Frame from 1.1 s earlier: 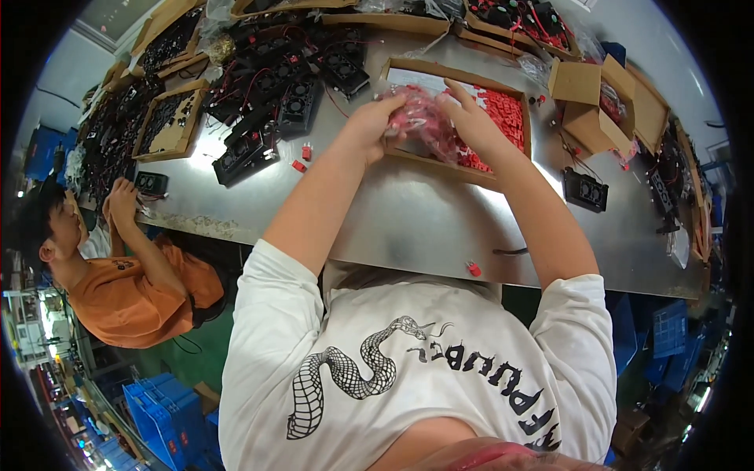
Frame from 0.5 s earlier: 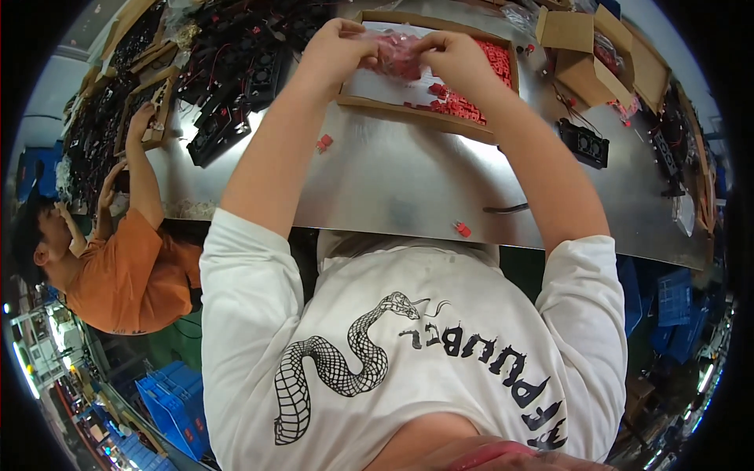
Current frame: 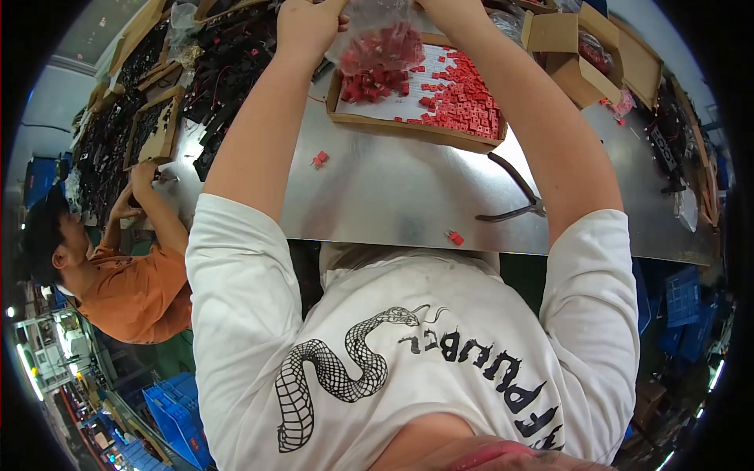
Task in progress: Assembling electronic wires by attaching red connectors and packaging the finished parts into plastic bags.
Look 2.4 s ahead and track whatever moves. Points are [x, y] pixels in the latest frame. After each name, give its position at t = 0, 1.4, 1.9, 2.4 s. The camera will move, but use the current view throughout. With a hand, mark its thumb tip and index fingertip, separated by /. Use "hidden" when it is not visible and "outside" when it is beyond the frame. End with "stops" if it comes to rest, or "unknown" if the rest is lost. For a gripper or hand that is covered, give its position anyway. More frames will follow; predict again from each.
clear plastic bag: [379, 29] [355, 53] [347, 29] [525, 119]
bunch of red connectors: [379, 61] [378, 81] stops
left hand: outside/[347, 1] [317, 45]/[317, 50] [301, 25]/[311, 25] [433, 229]/[440, 194]
right hand: outside [403, 39]/[402, 34] [394, 25]/[399, 0] [527, 123]/[534, 102]

